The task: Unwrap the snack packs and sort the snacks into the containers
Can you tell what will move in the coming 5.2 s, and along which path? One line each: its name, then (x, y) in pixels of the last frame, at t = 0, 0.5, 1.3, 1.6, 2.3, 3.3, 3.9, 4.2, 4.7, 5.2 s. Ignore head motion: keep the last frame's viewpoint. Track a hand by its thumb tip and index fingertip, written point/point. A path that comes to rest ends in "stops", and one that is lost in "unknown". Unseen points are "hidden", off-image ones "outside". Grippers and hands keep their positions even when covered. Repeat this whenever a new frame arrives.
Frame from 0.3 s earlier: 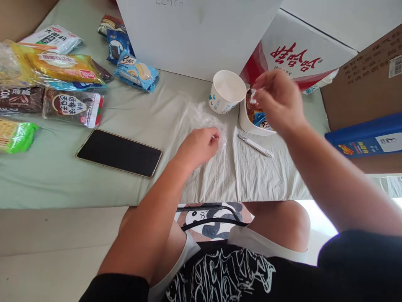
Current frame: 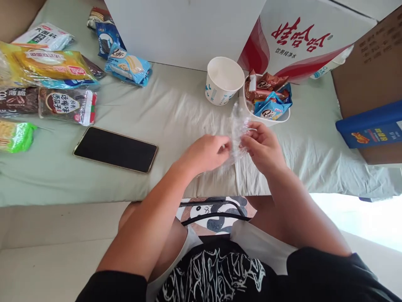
clear plastic wrap: (237, 134) (235, 135) (221, 157) (229, 149) (222, 155) (245, 161) (231, 164) (241, 141) (244, 164) (243, 147)
left hand: (225, 152)/(228, 156) (206, 114)/(207, 117) (201, 125)/(189, 87) (200, 131)/(189, 109) (197, 119)/(183, 117) (197, 110)/(184, 121) (200, 95)/(213, 114) (240, 150)/(232, 144) (229, 138)/(228, 148) (240, 150)/(234, 148)
right hand: (237, 137)/(241, 129) (266, 143)/(262, 130) (255, 149)/(253, 137) (275, 133)/(276, 127) (254, 160)/(250, 139) (310, 155)/(290, 141) (231, 162)/(237, 162) (243, 146)/(247, 146) (264, 136)/(258, 141) (258, 141)/(253, 138)

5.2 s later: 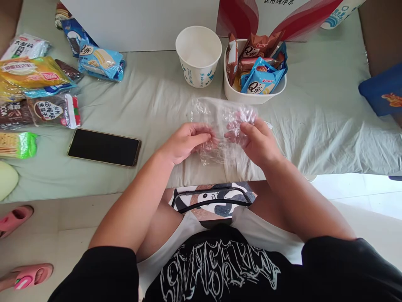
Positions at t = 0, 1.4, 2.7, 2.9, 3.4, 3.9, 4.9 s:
light blue snack pack: (101, 63) (101, 63) (101, 63) (101, 63) (127, 66) (215, 119) (209, 123)
white utility knife: (243, 117) (243, 117) (243, 117) (243, 117) (243, 117) (243, 117) (218, 123)
left hand: (217, 135)/(214, 134) (229, 140)/(228, 127) (181, 111)/(187, 117) (191, 123)/(190, 130) (200, 141)/(204, 142) (222, 127)/(215, 113) (211, 131)/(194, 90)
right hand: (234, 123)/(234, 121) (223, 141)/(227, 144) (162, 11)/(174, 3) (128, 67)/(113, 49) (137, 92)/(138, 67) (226, 138)/(223, 119) (233, 134)/(226, 137)

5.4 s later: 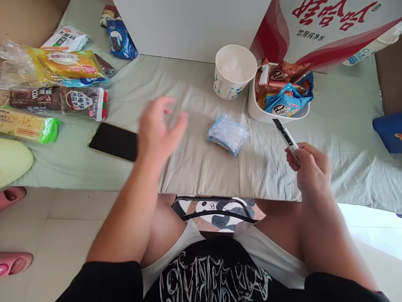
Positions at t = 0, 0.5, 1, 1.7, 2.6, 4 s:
light blue snack pack: (227, 134) (227, 134) (227, 134) (227, 134) (246, 140) (225, 113)
white utility knife: (287, 139) (259, 141) (252, 141) (255, 136) (289, 153) (269, 136)
black smartphone: (118, 142) (137, 154) (157, 144) (155, 129) stops
left hand: (181, 119)/(174, 102) (134, 161)/(131, 130) (174, 159)/(164, 126) (174, 136)/(162, 107) (239, 150)/(253, 123) (225, 119)/(207, 107)
right hand: (291, 151)/(284, 155) (269, 152)/(265, 159) (265, 152)/(261, 160) (265, 149)/(262, 158) (251, 152)/(256, 134) (271, 144)/(266, 144)

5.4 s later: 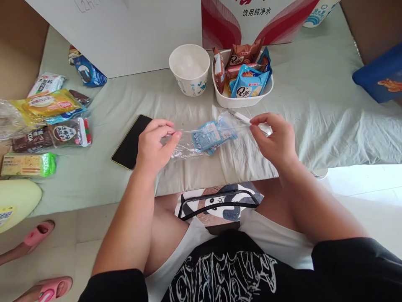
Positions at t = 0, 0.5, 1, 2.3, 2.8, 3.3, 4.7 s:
light blue snack pack: (213, 135) (213, 135) (207, 143) (267, 62) (237, 41) outside (256, 71)
clear plastic wrap: (204, 141) (210, 158) (213, 166) (194, 143) (165, 126) (166, 122) (169, 129)
left hand: (180, 135)/(178, 138) (195, 150)/(194, 157) (197, 133)/(197, 139) (175, 120)/(168, 124) (171, 124)/(163, 129) (176, 123)/(169, 127) (184, 143)/(181, 152)
right hand: (254, 127)/(248, 125) (226, 150)/(225, 152) (212, 149)/(218, 130) (265, 76)/(275, 74) (245, 37)/(244, 46) (276, 8)/(271, 21) (194, 140)/(204, 127)

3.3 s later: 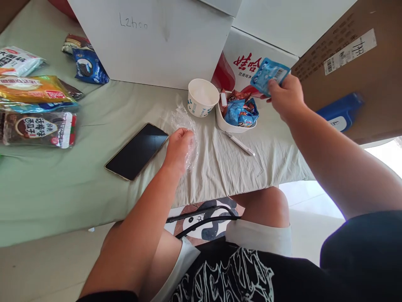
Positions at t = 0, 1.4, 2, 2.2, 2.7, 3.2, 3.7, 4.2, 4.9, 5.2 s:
light blue snack pack: (269, 76) (249, 111) stops
clear plastic wrap: (186, 134) (199, 141) (221, 146) (218, 144) (218, 150) (217, 150) (222, 158) (231, 189) (233, 147) (226, 160)
left hand: (193, 137)/(189, 139) (210, 154)/(206, 161) (203, 144)/(200, 154) (204, 151)/(209, 155) (196, 136)/(191, 133) (190, 134)/(184, 131) (197, 139)/(185, 146) (208, 137)/(200, 147) (234, 160)/(221, 138) (220, 141)/(214, 140)
right hand: (267, 83)/(263, 88) (219, 152)/(219, 143) (247, 151)/(247, 150) (231, 144)/(234, 135) (247, 138)/(249, 142) (254, 141)/(253, 139) (263, 144)/(260, 148) (260, 141)/(238, 146) (229, 147)/(232, 149) (235, 147)/(234, 147)

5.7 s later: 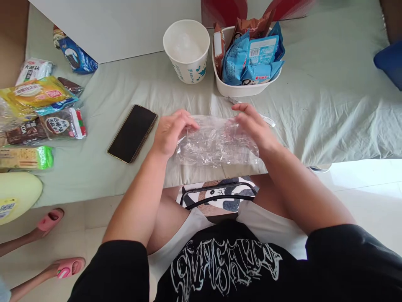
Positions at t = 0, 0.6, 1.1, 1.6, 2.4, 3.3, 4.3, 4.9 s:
clear plastic wrap: (217, 141) (223, 127) (215, 130) (230, 117) (224, 108) hidden hidden hidden
white paper cup: (187, 50) (187, 50) (187, 50) (187, 50) (187, 50) (187, 50) (225, 35) (280, 33)
white plastic snack container: (247, 65) (247, 65) (247, 65) (247, 65) (247, 65) (247, 65) (295, 66) (338, 42)
left hand: (187, 113)/(194, 127) (208, 131)/(208, 123) (195, 126)/(194, 124) (228, 131)/(221, 118) (229, 113)/(215, 118) unknown
right hand: (231, 114)/(230, 111) (223, 127)/(230, 129) (231, 118)/(234, 126) (221, 134)/(223, 136) (236, 109)/(236, 98) (261, 93)/(257, 88) (292, 88)/(287, 88) (343, 69)/(342, 69)

